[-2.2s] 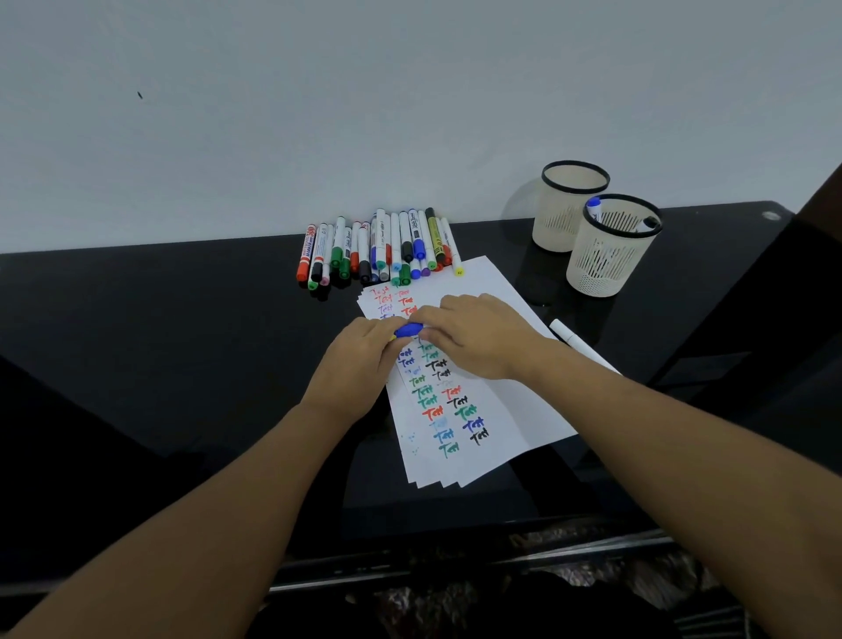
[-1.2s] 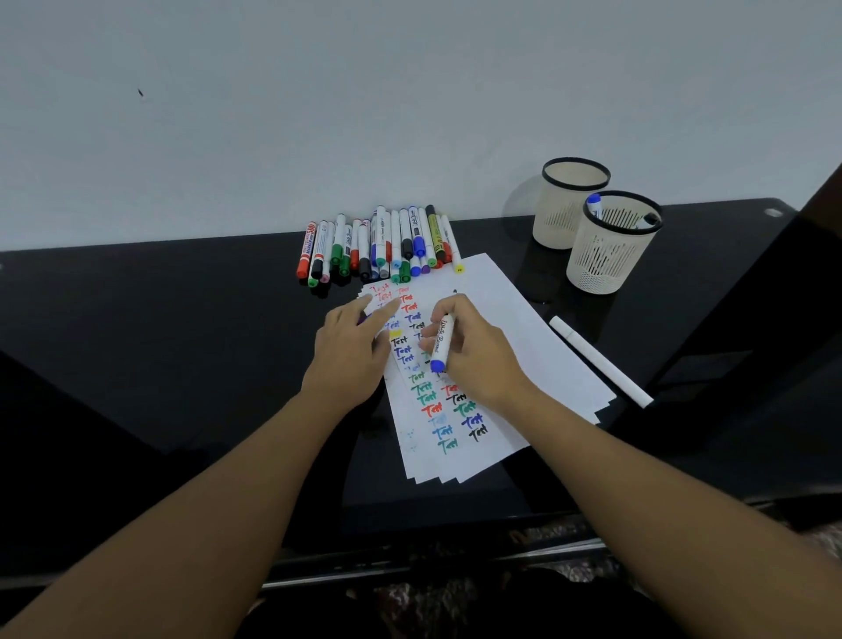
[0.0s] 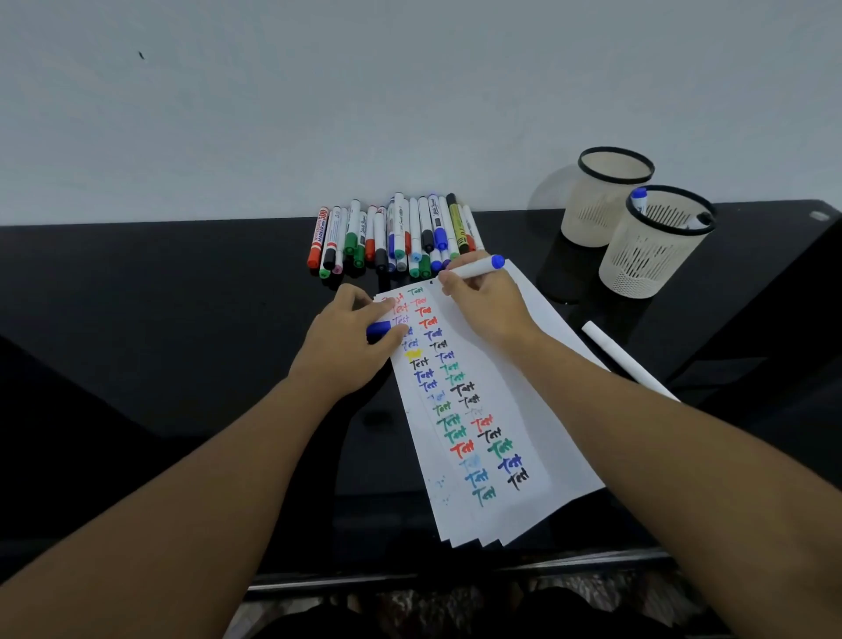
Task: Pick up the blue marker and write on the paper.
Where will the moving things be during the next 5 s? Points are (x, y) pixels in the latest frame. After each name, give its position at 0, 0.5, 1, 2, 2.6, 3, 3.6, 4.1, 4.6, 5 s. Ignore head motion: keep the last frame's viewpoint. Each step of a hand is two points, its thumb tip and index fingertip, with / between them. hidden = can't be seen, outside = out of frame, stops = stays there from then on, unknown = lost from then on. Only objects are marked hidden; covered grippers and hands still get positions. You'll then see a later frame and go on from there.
blue marker with white barrel: (472, 269) (473, 266) (464, 268) (474, 264) (470, 266) (476, 264) (470, 254) (445, 314) (431, 319) (427, 314)
blue marker cap: (379, 329) (378, 330) (378, 329) (377, 330) (377, 330) (377, 330) (376, 316) (381, 308) (391, 317) (401, 308)
left hand: (401, 323)/(386, 293) (401, 321)/(385, 293) (402, 322)/(386, 294) (401, 321)/(385, 293) (401, 323)/(385, 295) (402, 324)/(386, 296) (377, 324)/(378, 313) (376, 316)/(376, 297) (380, 324)/(384, 301) (391, 325)/(370, 269)
right hand: (444, 271)/(448, 274) (448, 268)/(447, 278) (439, 272)/(442, 283) (451, 266)/(453, 277) (450, 268)/(453, 277) (455, 265)/(457, 275) (468, 258)/(469, 220) (440, 320)/(434, 307) (418, 320)/(415, 300) (421, 316)/(400, 285)

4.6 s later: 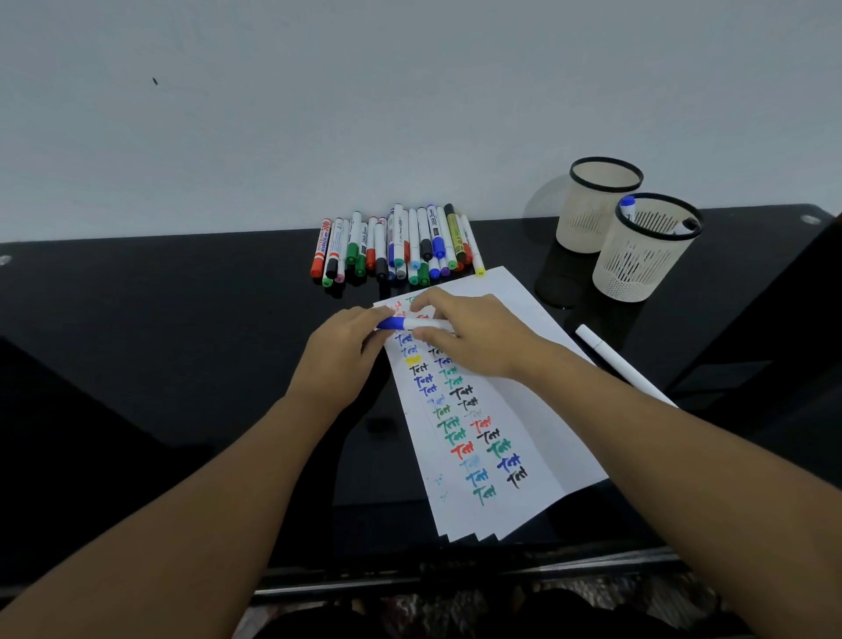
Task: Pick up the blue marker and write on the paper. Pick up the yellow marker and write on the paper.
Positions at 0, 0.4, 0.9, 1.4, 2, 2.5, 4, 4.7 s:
blue marker with white barrel: (429, 324) (425, 319) (447, 324) (478, 303) (555, 249) (701, 180) (682, 226) (682, 226)
blue marker cap: (391, 323) (400, 314) (425, 313) (472, 258) (527, 285) (657, 212) hidden hidden
yellow marker with white barrel: (472, 245) (472, 245) (472, 245) (472, 245) (472, 245) (472, 245) (477, 250) (495, 252)
white cap of yellow marker: (464, 223) (464, 223) (464, 223) (464, 223) (464, 223) (464, 223) (469, 234) (488, 235)
left hand: (381, 330)/(384, 308) (391, 330)/(370, 278) (398, 340)/(382, 322) (409, 345)/(389, 314) (425, 356)/(403, 305) stops
right hand: (417, 325)/(413, 306) (419, 321)/(399, 292) (428, 324)/(410, 290) (470, 296)/(448, 270) (538, 255)/(543, 255) (687, 175)/(692, 193) (479, 281)/(483, 270) (494, 276)/(497, 269)

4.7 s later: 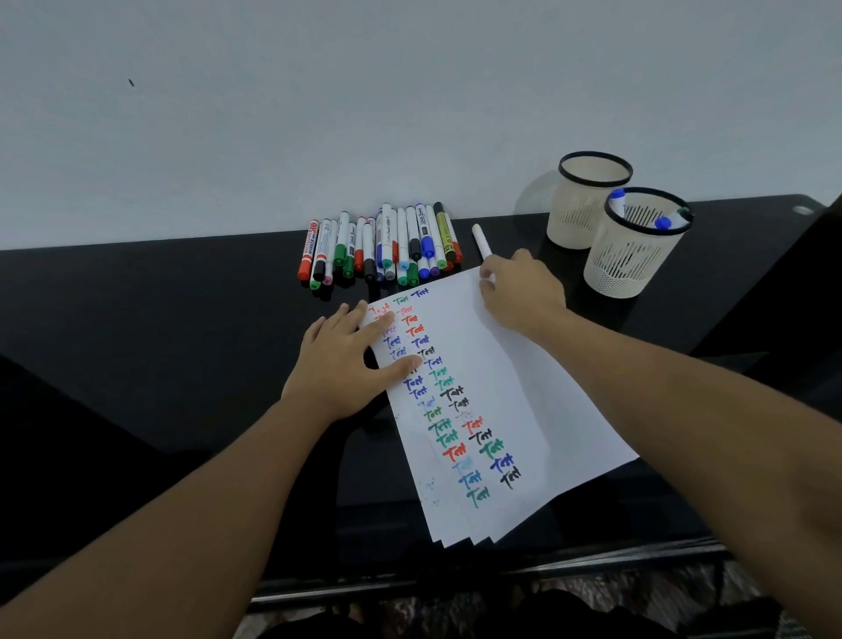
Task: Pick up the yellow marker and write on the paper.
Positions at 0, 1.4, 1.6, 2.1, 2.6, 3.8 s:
yellow marker with white barrel: (484, 250) (418, 332) (414, 339) (429, 317) (450, 319) (471, 282)
white cap of yellow marker: (478, 233) (389, 336) (394, 341) (385, 331) hidden (383, 323)
left hand: (413, 356)/(388, 310) (394, 345)/(390, 316) (391, 347)/(394, 325) (381, 336)/(376, 327) (380, 343)/(395, 316) (384, 325)/(381, 302)
right hand: (484, 274)/(487, 268) (419, 334)/(421, 324) (415, 337)/(413, 326) (427, 319)/(419, 290) (456, 319)/(456, 295) (441, 283)/(441, 286)

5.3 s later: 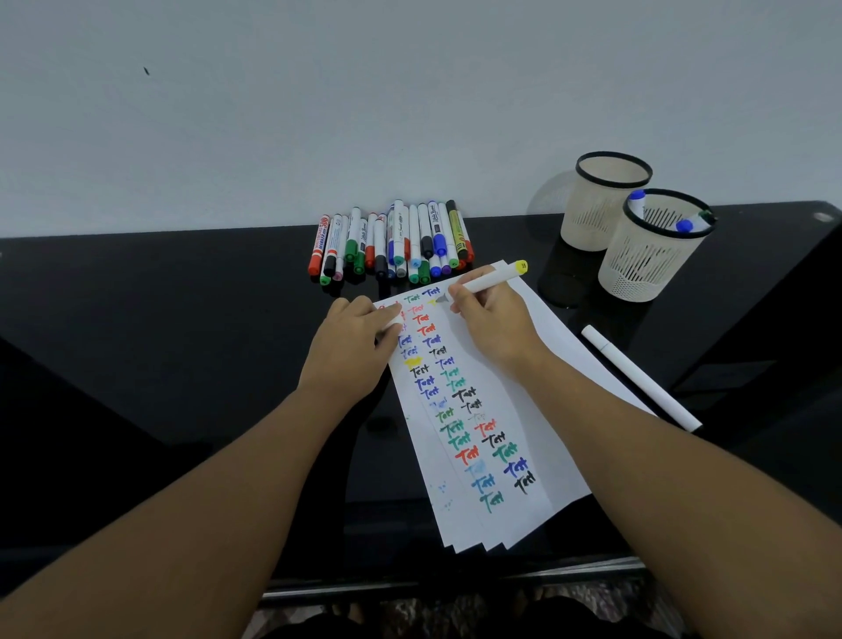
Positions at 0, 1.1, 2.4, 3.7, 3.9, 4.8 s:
yellow marker with white barrel: (488, 281) (489, 280) (455, 307) (434, 321) (434, 325) (450, 305)
white cap of yellow marker: hidden hidden (391, 312) (404, 320) (406, 322) (434, 297)
left hand: (395, 324)/(393, 299) (395, 324)/(393, 300) (384, 319)/(387, 304) (402, 330)/(393, 293) (403, 328)/(390, 286) (409, 340)/(392, 322)
right hand: (456, 283)/(455, 287) (460, 280)/(459, 287) (459, 308)/(447, 290) (434, 328)/(413, 297) (427, 329)/(411, 299) (444, 311)/(422, 279)

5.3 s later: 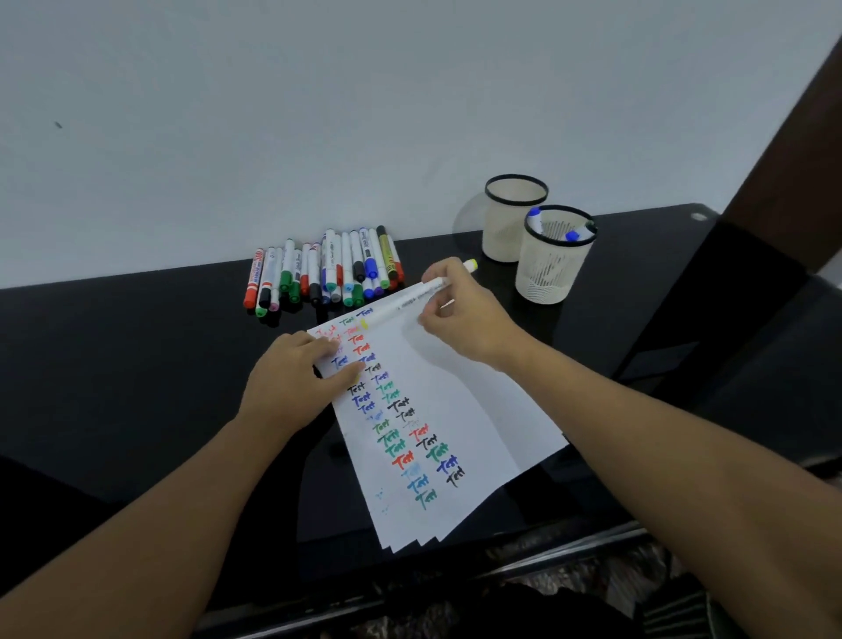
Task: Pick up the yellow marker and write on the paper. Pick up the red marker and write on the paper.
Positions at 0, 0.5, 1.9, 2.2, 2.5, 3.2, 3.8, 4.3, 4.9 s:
yellow marker with white barrel: (421, 292) (534, 227) (561, 222) stops
white cap of yellow marker: (379, 316) (504, 244) hidden hidden hidden hidden hidden hidden hidden
red marker with white barrel: (396, 260) (396, 260) (396, 260) (396, 260) (396, 260) (396, 260) (405, 262) (413, 255) (392, 252)
red marker cap: (400, 271) (400, 271) (400, 271) (400, 271) (400, 271) (403, 275) (405, 278) (419, 264) (388, 247)
left hand: (356, 364)/(334, 344) (387, 364)/(360, 335) (388, 366)/(368, 346) (382, 365)/(362, 339) (372, 364)/(358, 336) (369, 358)/(354, 334) stops
right hand: (424, 314)/(425, 285) (513, 233)/(517, 262) (543, 202)/(575, 183) (500, 224)/(510, 224) (425, 319)/(421, 312) (402, 287)/(399, 261) (400, 285)/(404, 272) (416, 266)/(419, 259) (400, 265)/(384, 243)

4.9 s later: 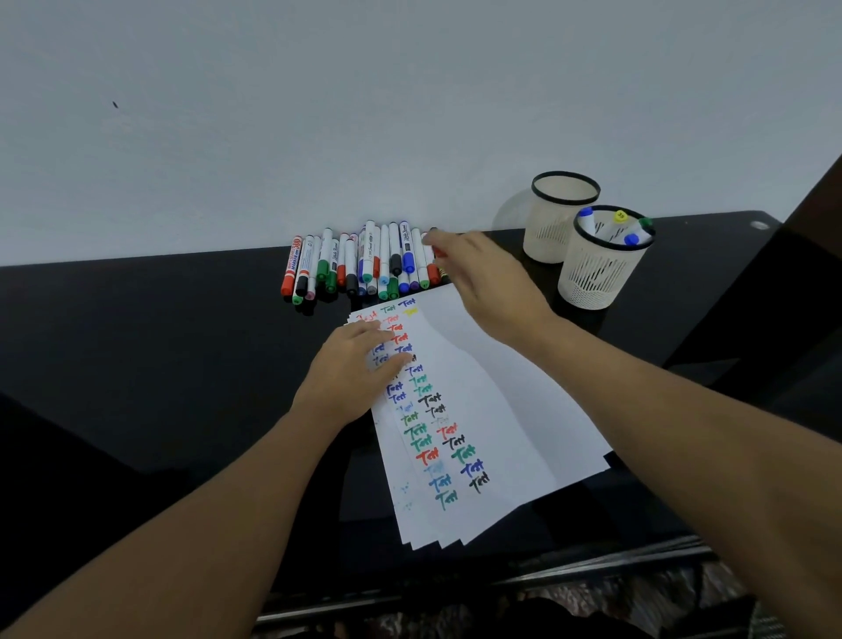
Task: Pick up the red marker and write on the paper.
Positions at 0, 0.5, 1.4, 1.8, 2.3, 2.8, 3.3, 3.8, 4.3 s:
red marker with white barrel: (435, 246) (444, 313) (412, 340) (418, 343) (416, 343) (449, 319) (452, 289) (451, 299) (442, 302)
red marker cap: (433, 241) (430, 308) (402, 340) (406, 343) (404, 343) (366, 330) stops
left hand: (405, 353)/(390, 328) (399, 350)/(383, 314) (393, 349)/(392, 330) (392, 352)/(390, 331) (392, 350)/(388, 329) (369, 342)/(356, 340) (371, 340)/(379, 323) stops
right hand: (444, 260)/(428, 236) (428, 316)/(428, 309) (407, 335)/(418, 335) (405, 339)/(413, 329) (407, 339)/(413, 329) (452, 299)/(425, 291) (432, 287)/(424, 290) (427, 302)/(426, 320) (415, 308)/(423, 327)

